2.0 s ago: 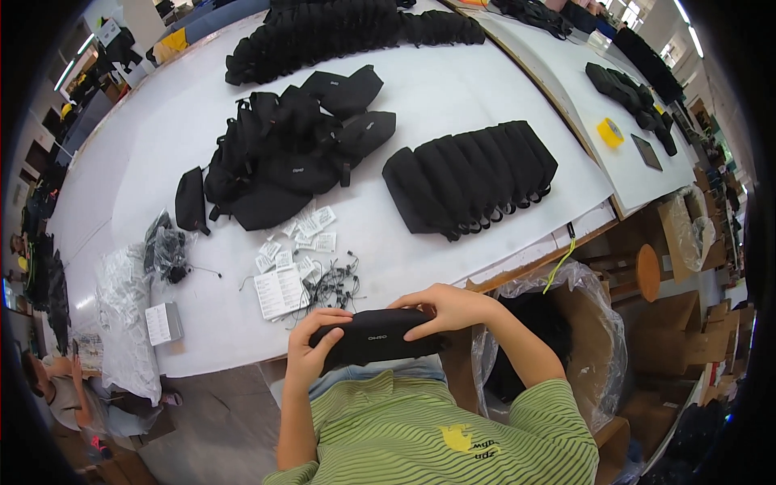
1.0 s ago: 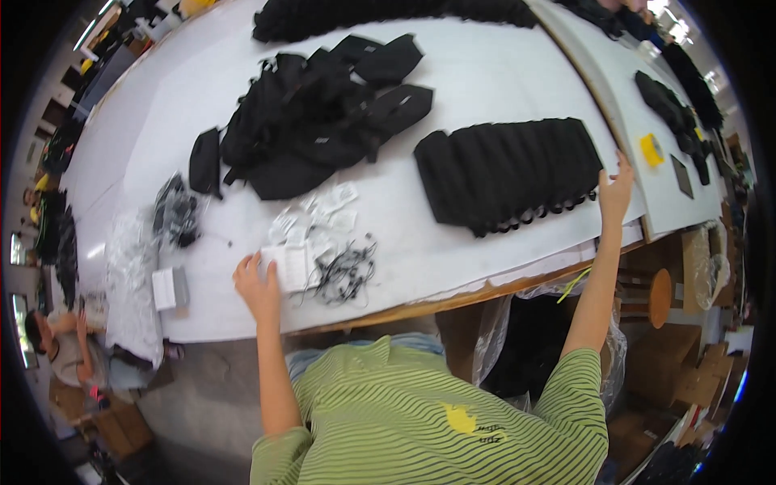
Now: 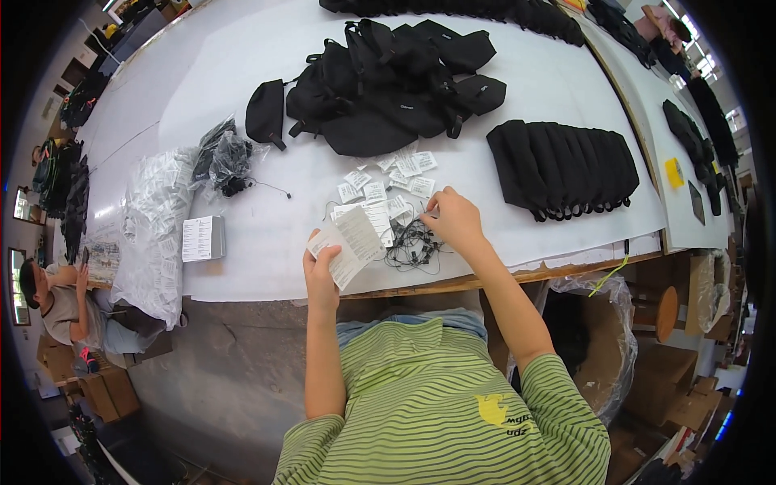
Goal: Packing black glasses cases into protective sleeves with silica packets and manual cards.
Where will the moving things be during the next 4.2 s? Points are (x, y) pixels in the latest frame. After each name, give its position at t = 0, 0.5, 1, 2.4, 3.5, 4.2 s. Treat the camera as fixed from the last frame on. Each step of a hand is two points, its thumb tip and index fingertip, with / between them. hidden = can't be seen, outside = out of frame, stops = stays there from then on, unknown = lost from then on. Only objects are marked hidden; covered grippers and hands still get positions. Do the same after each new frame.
printed manual card: (346, 246) (373, 254) (396, 258) (437, 193) (408, 241) (419, 242)
black tag string: (426, 219) (430, 229) (418, 244) (437, 196) (400, 233) (409, 245)
left hand: (335, 241)/(330, 236) (396, 259)/(369, 235) (405, 253)/(396, 251) (353, 112)/(342, 113) (380, 242)/(377, 239) (406, 254)/(402, 255)
right hand: (427, 212)/(433, 213) (430, 210)/(436, 214) (415, 246)/(420, 242) (433, 196)/(434, 200) (427, 224)/(428, 216) (419, 240)/(415, 229)

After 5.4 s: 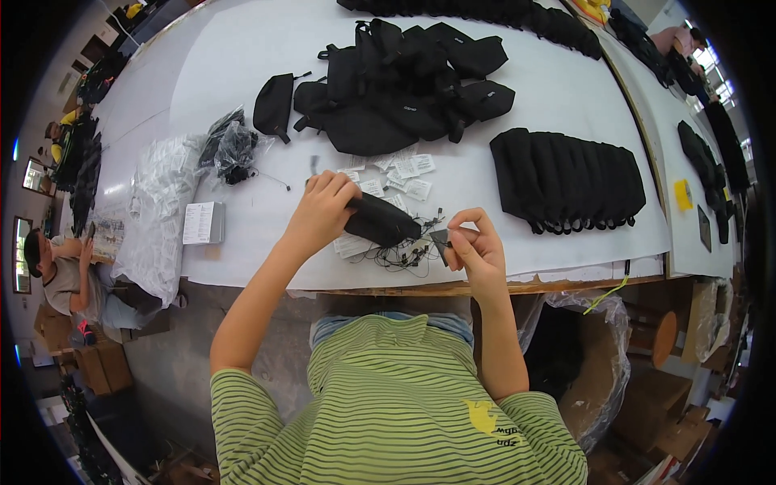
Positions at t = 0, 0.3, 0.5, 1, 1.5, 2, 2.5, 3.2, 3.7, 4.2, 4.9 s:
black zippered glasses case: (377, 219) (354, 227) (353, 223) (377, 250) (389, 247) (380, 252) (378, 256) (382, 262) (366, 271) (359, 329) (401, 335)
printed manual card: (441, 244) (398, 242) (406, 256) hidden hidden hidden hidden hidden (457, 318) (464, 330) (486, 228)
black tag string: (441, 229) (435, 244) (431, 241) hidden hidden hidden hidden hidden hidden hidden (476, 287)
left hand: (351, 212)/(355, 201) (330, 237)/(326, 223) (326, 232)/(323, 224) (355, 267)/(377, 242) (364, 269)/(378, 254) (370, 274)/(379, 262) (372, 282)/(380, 274) (374, 286)/(384, 277) (339, 280)/(337, 272) (349, 343)/(346, 336) (390, 337)/(411, 323)
right hand: (452, 234)/(450, 226) (456, 234)/(453, 230) (454, 242)/(448, 240) (408, 247)/(396, 223) (426, 250)/(418, 243) (409, 267)/(409, 258) (415, 283)/(409, 271) (420, 294)/(409, 277) (441, 298)/(442, 272) (471, 338)/(469, 331) (492, 213)/(482, 222)

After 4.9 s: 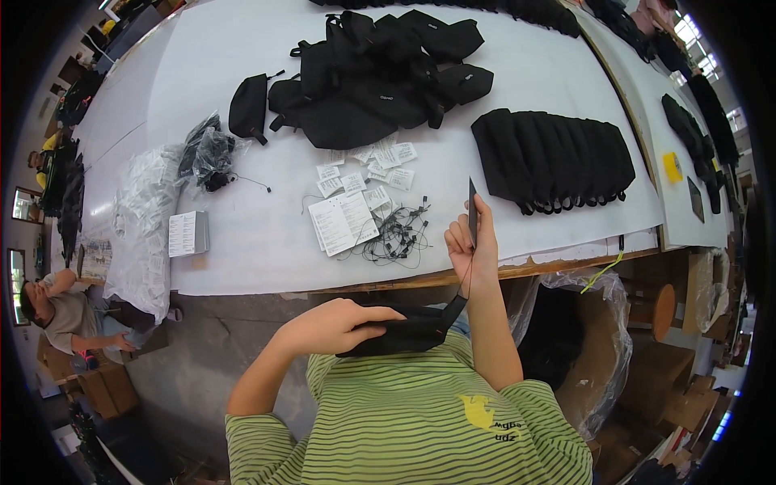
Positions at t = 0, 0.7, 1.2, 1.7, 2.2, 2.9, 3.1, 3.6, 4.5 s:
black zippered glasses case: (394, 330) (387, 252) (385, 252) (379, 239) (389, 249) (390, 247) (392, 236) (362, 229) (382, 243)
white silica gel packet: hidden hidden hidden (343, 172) (385, 228) hidden hidden hidden hidden
left hand: (384, 333)/(404, 316) (383, 274)/(390, 262) (386, 267)/(385, 256) (351, 178)/(343, 174) (383, 235)/(378, 231) (374, 259)/(365, 248) (374, 244)/(365, 225) (370, 235)/(361, 220) (383, 242)/(392, 231)
right hand: (478, 197)/(468, 207) (414, 249)/(415, 239) (405, 275)/(415, 263) (416, 255)/(424, 246) (414, 262)/(425, 257) (419, 260)/(428, 253) (420, 254)/(432, 248) (432, 238)/(426, 258) (411, 260)/(418, 249)

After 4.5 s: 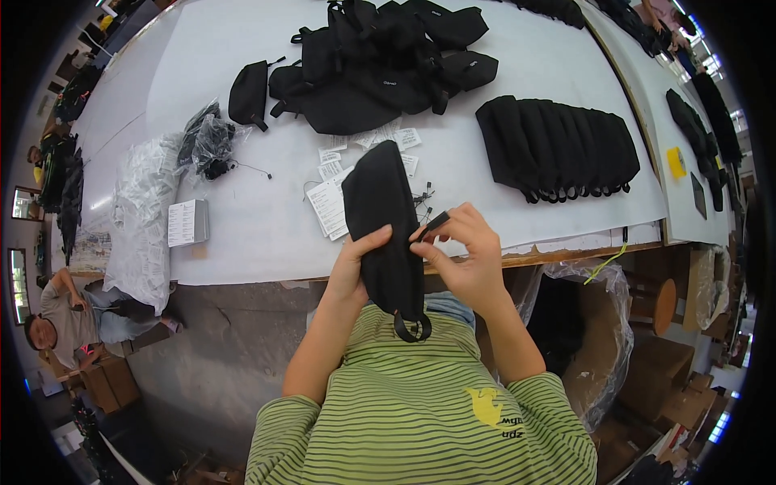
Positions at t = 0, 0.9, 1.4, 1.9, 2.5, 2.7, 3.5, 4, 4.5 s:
black zippered glasses case: (387, 230) (404, 216) (415, 252) (419, 260) (402, 282) (401, 273) (664, 155) (625, 153) (633, 148)
printed manual card: hidden hidden hidden hidden hidden hidden (331, 205) (313, 213) (285, 229)
left hand: (387, 230)/(396, 218) (358, 228)/(345, 199) (376, 261)/(380, 237) (374, 277)/(385, 263) (386, 264)/(386, 263) (384, 285)/(390, 251) (319, 214)/(298, 192) (311, 223)/(280, 201) (282, 239)/(270, 224)
right hand: (417, 248)/(424, 236) (451, 254)/(432, 215) (457, 243)/(451, 223) (464, 271)/(451, 251) (447, 280)/(431, 265) (437, 258)/(427, 240) (672, 170)/(681, 163) (637, 159)/(650, 157) (430, 202)/(432, 194)

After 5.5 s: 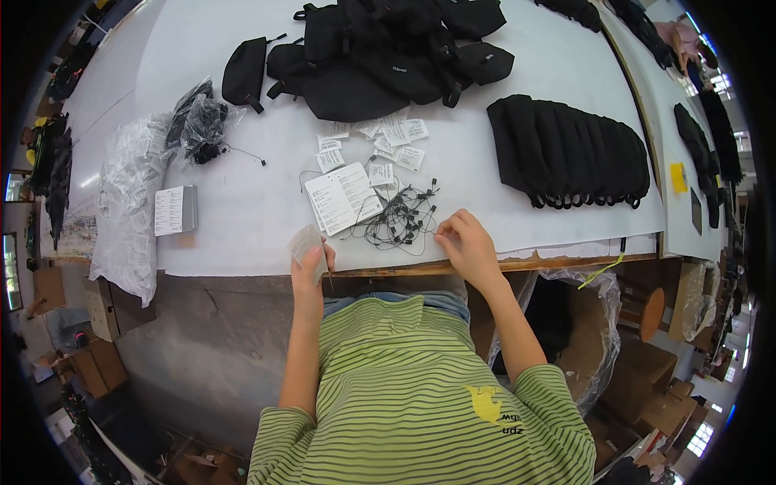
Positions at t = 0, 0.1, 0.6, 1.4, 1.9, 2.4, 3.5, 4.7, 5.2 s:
black zippered glasses case: hidden hidden hidden hidden hidden hidden (428, 153) (425, 171) (426, 172)
printed manual card: (309, 252) (309, 248) (351, 265) (357, 276) (364, 295) (383, 232) hidden hidden hidden
black tag string: (428, 234) (433, 219) (415, 212) (378, 243) (378, 273) (396, 224) (430, 198) (430, 237) (434, 239)
left hand: (317, 247)/(320, 239) (329, 250)/(320, 237) (365, 267)/(353, 244) (367, 268)/(365, 253) (359, 286)/(367, 276) (383, 213)/(380, 215) (423, 193)/(432, 179) (422, 236)/(412, 187) (425, 242)/(404, 184)
right hand: (442, 239)/(447, 235) (441, 228)/(447, 227) (422, 222)/(423, 193) (382, 259)/(372, 234) (384, 274)/(386, 266) (403, 236)/(403, 234) (434, 203)/(436, 196) (443, 227)/(440, 212) (443, 233)/(440, 218)

